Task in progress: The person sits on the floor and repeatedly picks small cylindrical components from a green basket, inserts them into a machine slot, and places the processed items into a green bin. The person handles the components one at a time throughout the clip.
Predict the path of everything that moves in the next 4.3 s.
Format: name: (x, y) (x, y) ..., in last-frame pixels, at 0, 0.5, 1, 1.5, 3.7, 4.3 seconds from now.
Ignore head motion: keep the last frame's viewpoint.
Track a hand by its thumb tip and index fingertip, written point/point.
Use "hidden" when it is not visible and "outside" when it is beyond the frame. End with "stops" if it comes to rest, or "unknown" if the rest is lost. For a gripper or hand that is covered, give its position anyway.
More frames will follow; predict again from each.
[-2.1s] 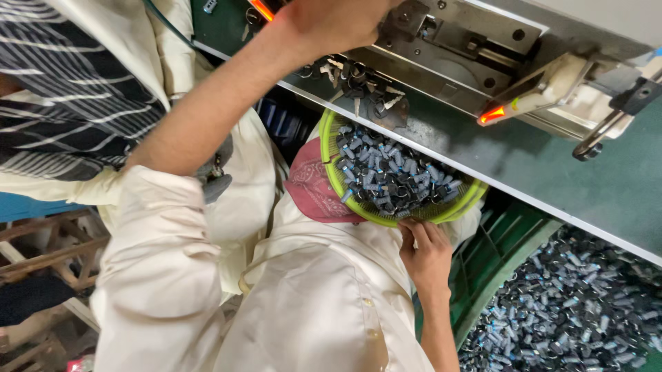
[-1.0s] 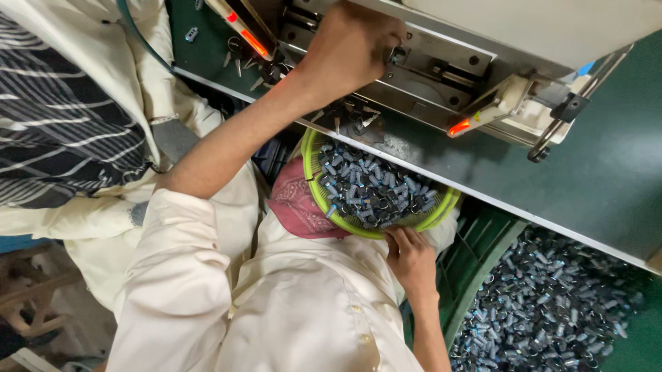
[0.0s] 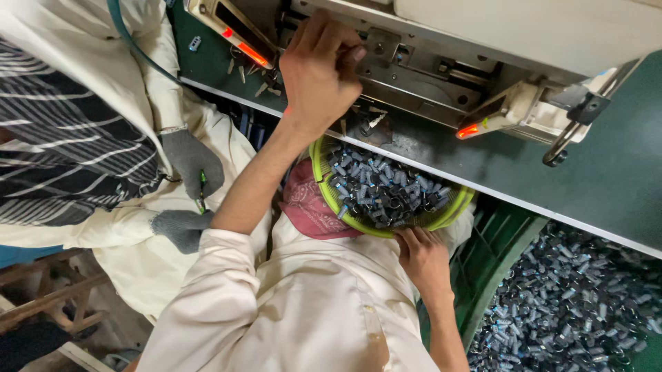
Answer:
left hand: (350, 46)/(348, 44) (372, 50)/(362, 52) (374, 62)/(362, 63) (377, 63)/(362, 63) outside (278, 114)/(265, 98)
right hand: (398, 237)/(399, 232) (397, 238)/(399, 234) (391, 243)/(395, 234) (392, 241)/(397, 233) (390, 238)/(391, 230) (395, 207)/(398, 195)

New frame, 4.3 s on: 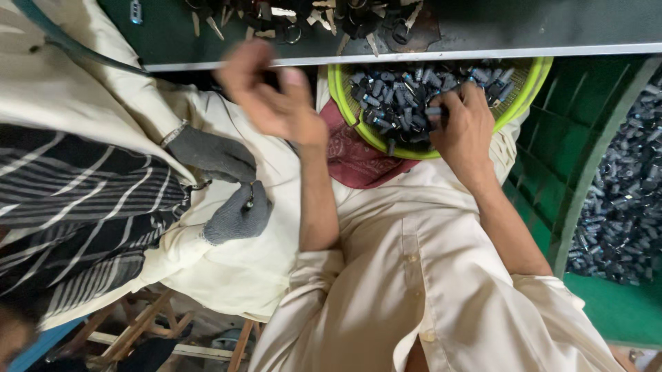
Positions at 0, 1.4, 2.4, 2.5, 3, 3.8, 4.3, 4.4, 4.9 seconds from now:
grey lock cylinder with blue end: hidden hidden (401, 100) (411, 99) (434, 94) hidden hidden hidden hidden
black-headed keys on a ring: hidden hidden (367, 113) (377, 112) (369, 155) hidden hidden hidden hidden
left hand: (286, 63)/(261, 48) (330, 103)/(349, 101) (379, 112)/(373, 99) (393, 109)/(387, 98) (367, 145)/(360, 129) (272, 62)/(241, 52) (381, 121)/(386, 108) (372, 129)/(375, 118) (365, 122)/(365, 117)
right hand: (439, 118)/(439, 102) outside (411, 94)/(419, 86) (427, 93)/(439, 89) (427, 99)/(444, 82) unknown

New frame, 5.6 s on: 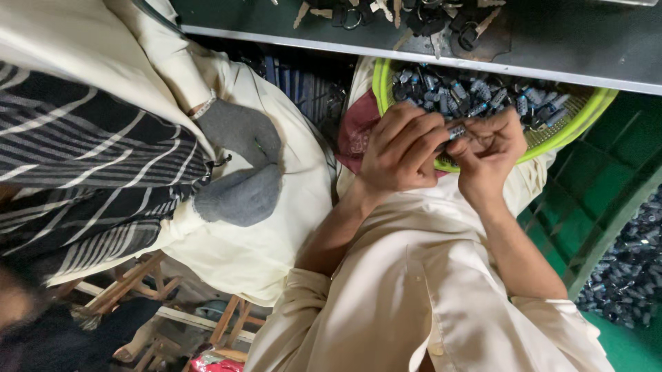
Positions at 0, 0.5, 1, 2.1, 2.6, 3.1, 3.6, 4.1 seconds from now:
grey lock cylinder with blue end: (455, 131) (530, 64) hidden hidden hidden hidden hidden hidden
left hand: (430, 142)/(441, 133) (398, 131)/(400, 122) (392, 133)/(398, 138) (405, 122)/(401, 117) (313, 17)/outside (370, 85)/(362, 75) (396, 102)/(393, 96) (398, 110)/(408, 85)
right hand: (457, 135)/(478, 127) (523, 59)/(555, 56) unknown

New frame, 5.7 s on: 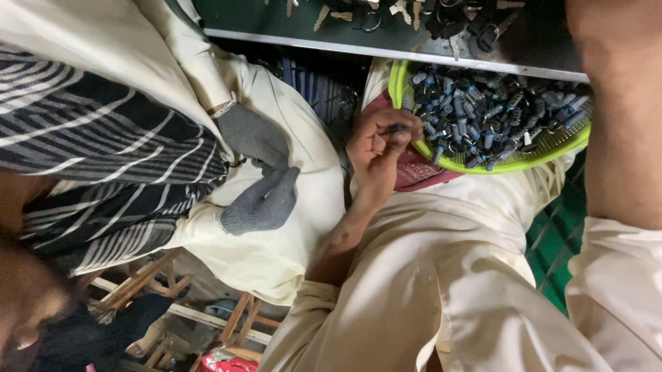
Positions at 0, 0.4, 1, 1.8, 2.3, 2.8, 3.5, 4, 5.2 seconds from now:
black-headed keys on a ring: hidden hidden (429, 133) (401, 185) hidden hidden hidden hidden hidden
left hand: (404, 132)/(407, 125) (395, 136)/(405, 146) (435, 137)/(428, 118) (406, 178)/(398, 151) (312, 3)/outside (351, 85)/(334, 73) (452, 94)/(468, 75) (446, 134)/(457, 120) (393, 116)/(399, 127)

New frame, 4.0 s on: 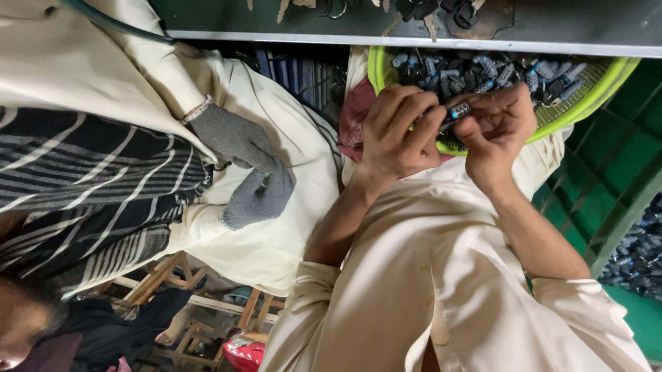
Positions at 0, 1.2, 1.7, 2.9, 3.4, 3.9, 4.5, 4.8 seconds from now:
grey lock cylinder with blue end: hidden hidden (422, 129) (515, 31) hidden hidden hidden hidden
grey lock cylinder with blue end: hidden hidden hidden hidden (465, 109) (453, 135) (461, 139) (490, 108)
left hand: (432, 119)/(441, 105) (378, 103)/(386, 113) (412, 125)/(390, 87) outside (447, 107)/(456, 96) (449, 129)/(445, 134) (453, 137)/(454, 136) (375, 122)/(407, 97)

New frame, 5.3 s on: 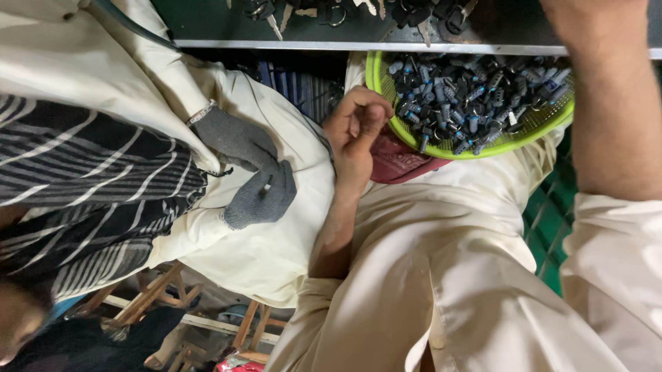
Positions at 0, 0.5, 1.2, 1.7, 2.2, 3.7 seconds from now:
left hand: (382, 105)/(386, 107) (453, 104)/(464, 90) (438, 98)/(437, 98) (438, 120)/(444, 99) (444, 126)/(448, 116) (425, 96)/(426, 87)

